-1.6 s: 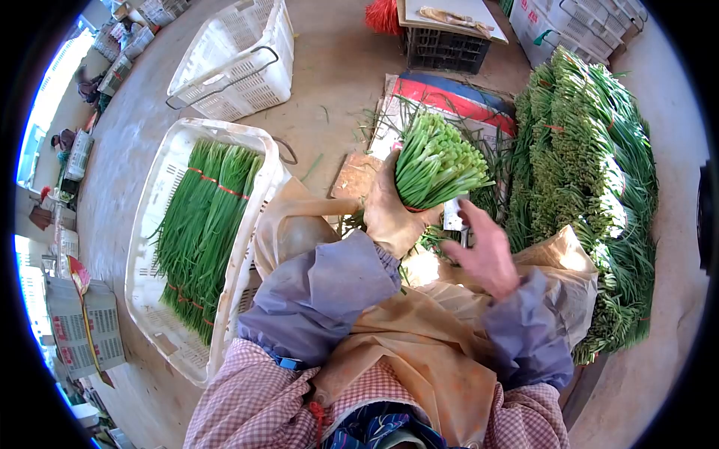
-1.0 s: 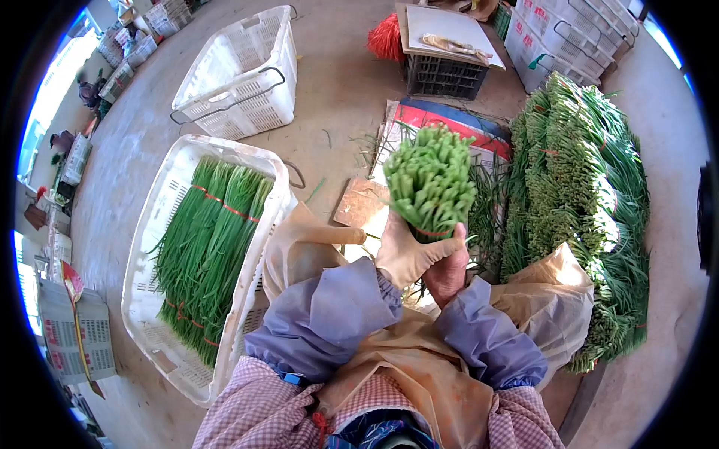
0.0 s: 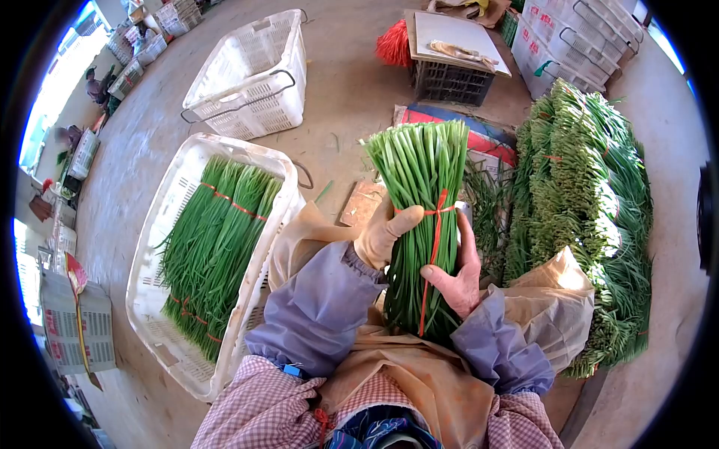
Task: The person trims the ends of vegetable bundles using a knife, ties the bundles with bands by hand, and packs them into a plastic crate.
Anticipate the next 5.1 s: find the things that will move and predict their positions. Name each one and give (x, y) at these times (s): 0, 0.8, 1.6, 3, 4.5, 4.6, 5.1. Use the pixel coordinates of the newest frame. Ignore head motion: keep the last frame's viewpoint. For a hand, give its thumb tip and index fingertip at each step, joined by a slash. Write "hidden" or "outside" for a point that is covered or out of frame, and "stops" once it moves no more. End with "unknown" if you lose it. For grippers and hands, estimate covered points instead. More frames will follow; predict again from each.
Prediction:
bundle of green chives tied with a red band: (424, 230) (370, 205) (362, 200) (371, 200) (376, 204) (373, 205) (366, 199)
left hand: (419, 213)/(440, 190) (302, 158)/(324, 147) (288, 160)/(314, 144) (297, 156)/(328, 143) (318, 151)/(334, 145) stops
right hand: (423, 270)/(458, 212) (519, 248)/(521, 233) (419, 283)/(415, 284) (463, 271)/(460, 268) (439, 270)/(441, 266) (435, 256)/(438, 252) (479, 237)/(475, 239)

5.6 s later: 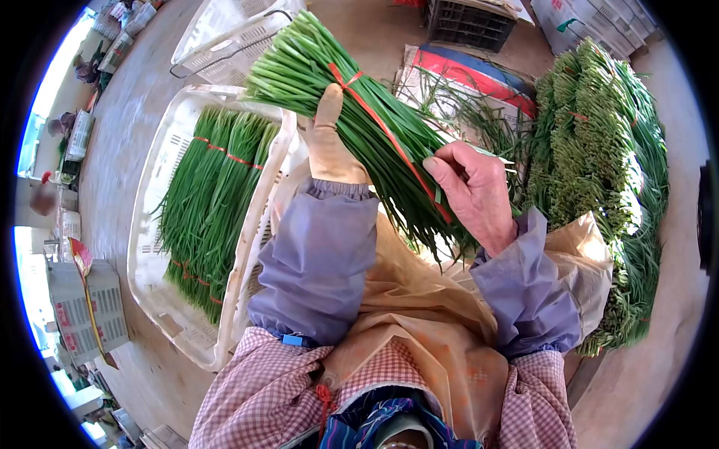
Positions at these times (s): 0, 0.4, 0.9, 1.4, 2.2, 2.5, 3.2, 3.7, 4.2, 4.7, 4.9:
bundle of green chives tied with a red band: (376, 132) (380, 142) (376, 147) (383, 144) (391, 137) (383, 133) (390, 141) stops
left hand: (334, 90)/(344, 77) (337, 90)/(344, 83) (322, 91)/(328, 88) (316, 97)/(330, 99) (297, 94)/(324, 81) (271, 95)/(315, 67) (275, 95)/(317, 71) (287, 90)/(320, 73) stops
right hand: (433, 163)/(437, 165) (477, 151)/(475, 152) (470, 132)/(463, 136) (411, 206)/(409, 198) (376, 194)/(383, 206) (417, 299)/(417, 294) (506, 229)/(506, 224) (491, 235)/(497, 240) (566, 235)/(572, 227) (508, 190)/(512, 183) (512, 189)/(511, 189)

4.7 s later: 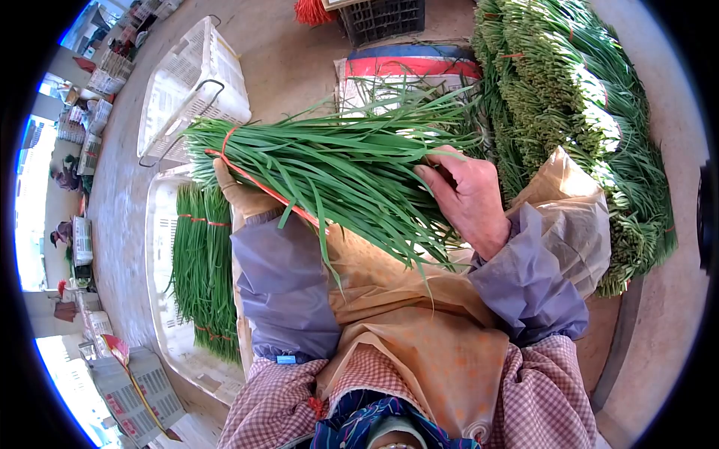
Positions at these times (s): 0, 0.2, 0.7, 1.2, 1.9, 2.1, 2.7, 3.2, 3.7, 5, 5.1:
bundle of green chives tied with a red band: (320, 168) (317, 169) (317, 172) (313, 170) (313, 167) (312, 174) (294, 177) (302, 156) (237, 175) (162, 359) (163, 360)
left hand: (214, 164)/(233, 137) (213, 163)/(235, 136) (208, 166)/(238, 131) (209, 164)/(239, 131) (213, 162)/(244, 127) (211, 166)/(237, 130) (217, 174)/(263, 124) (257, 167)/(261, 111) (204, 173)/(193, 143) (162, 357)/(157, 359) (164, 359)/(158, 360)
right hand: (424, 169)/(424, 160) (422, 167)/(423, 168) (446, 206)/(439, 197) (398, 185)/(395, 180) (385, 180)/(396, 183) (390, 199)/(396, 201) (404, 208)/(421, 131) (341, 202)/(357, 148) (281, 231)/(295, 140) (205, 298)/(200, 302) (169, 275)/(166, 275)

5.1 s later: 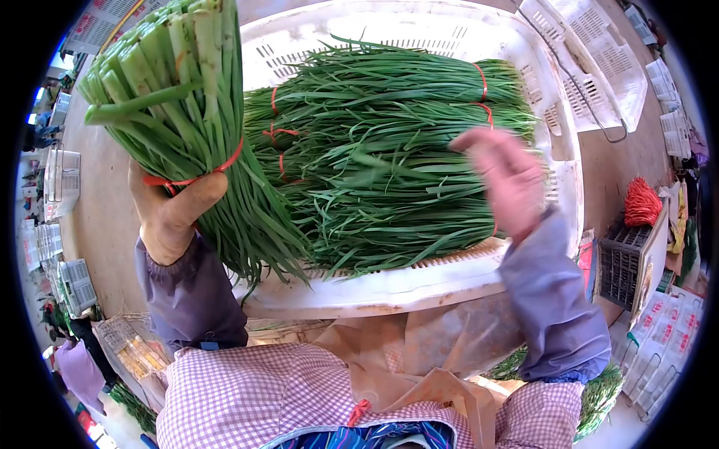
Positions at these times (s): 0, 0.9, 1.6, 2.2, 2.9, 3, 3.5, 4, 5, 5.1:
bundle of green chives tied with a red band: (204, 157) (243, 153) outside (512, 51) (472, 56) (478, 52) (475, 56) (562, 205) stops
left hand: (217, 181)/(191, 120) (273, 179)/(248, 113) (391, 17)/outside (505, 74)/(490, 36) (502, 83)/(488, 61) (507, 85)/(495, 62) (497, 66)/(471, 54) (499, 107)/(501, 73) (548, 169)/(567, 145) (572, 214)/(588, 192)
right hand: (467, 151)/(462, 136) (441, 55)/(448, 58) (447, 68)/(459, 83) (452, 68)/(460, 67) (452, 77)/(464, 94) (454, 76)/(466, 93) (514, 91)/(520, 71) (555, 313)/(559, 306) outside outside

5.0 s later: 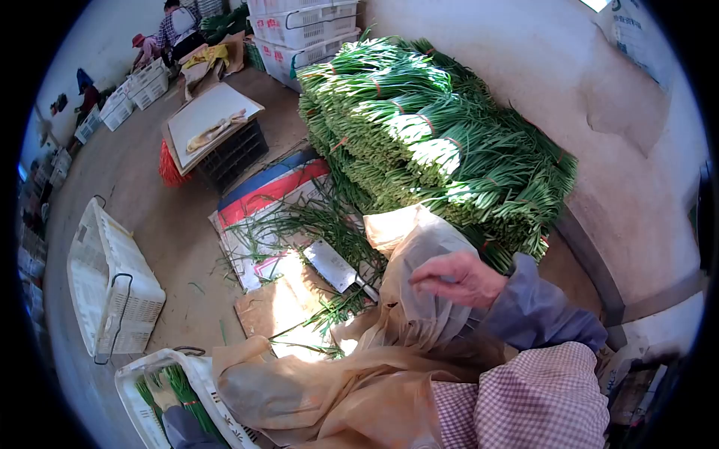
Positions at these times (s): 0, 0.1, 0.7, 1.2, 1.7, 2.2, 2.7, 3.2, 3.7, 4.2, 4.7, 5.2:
bundle of green chives tied with a red band: (362, 63) (362, 63) (362, 63) (362, 63) (337, 62) (216, 182) (228, 415) (240, 396) (242, 394) (252, 399) (247, 394) (242, 396)
left hand: (161, 376)/(144, 366) (164, 365)/(149, 353) (324, 314)/(310, 291) (312, 301)/(303, 298) (313, 293)/(305, 288) (231, 286)/(254, 270) outside/(258, 441) (266, 446)/(227, 411) (242, 415)/(223, 399) (240, 416)/(226, 402) (243, 418)/(219, 402) (247, 416)/(227, 401)
right hand: (425, 285)/(414, 278) (502, 210)/(495, 201) (444, 111)/(440, 112) (347, 58)/(337, 48) (337, 68)/(328, 52) (236, 191)/(209, 164) (262, 422)/(243, 431) (263, 387)/(246, 384) (298, 287)/(291, 280) (305, 428)/(277, 418) (277, 338)/(269, 336) (242, 376)/(239, 365)

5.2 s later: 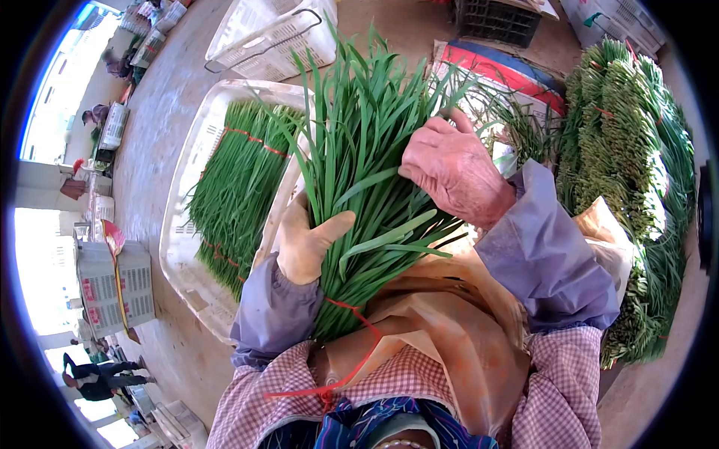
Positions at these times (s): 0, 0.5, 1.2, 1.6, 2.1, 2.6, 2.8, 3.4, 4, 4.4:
bundle of green chives tied with a red band: (365, 191) (380, 190) (382, 192) (375, 188) (375, 190) (388, 193) (395, 198) (376, 200) (373, 201) (386, 201)
left hand: (352, 214)/(344, 180) (359, 210)/(351, 181) (365, 213)/(355, 181) (365, 213)/(354, 177) (364, 213)/(352, 179) (375, 218)/(347, 163) (392, 231)/(353, 148) (361, 209)/(342, 167) (365, 213)/(345, 175) (382, 218)/(355, 156)
right hand: (403, 175)/(412, 162) (483, 172)/(480, 160) (501, 145)/(494, 136) (420, 183)/(426, 190) (427, 190)/(431, 191) (507, 144)/(505, 143) (510, 164)/(517, 151) (419, 237)/(418, 226) (403, 239)/(406, 226) (486, 170)/(484, 161)

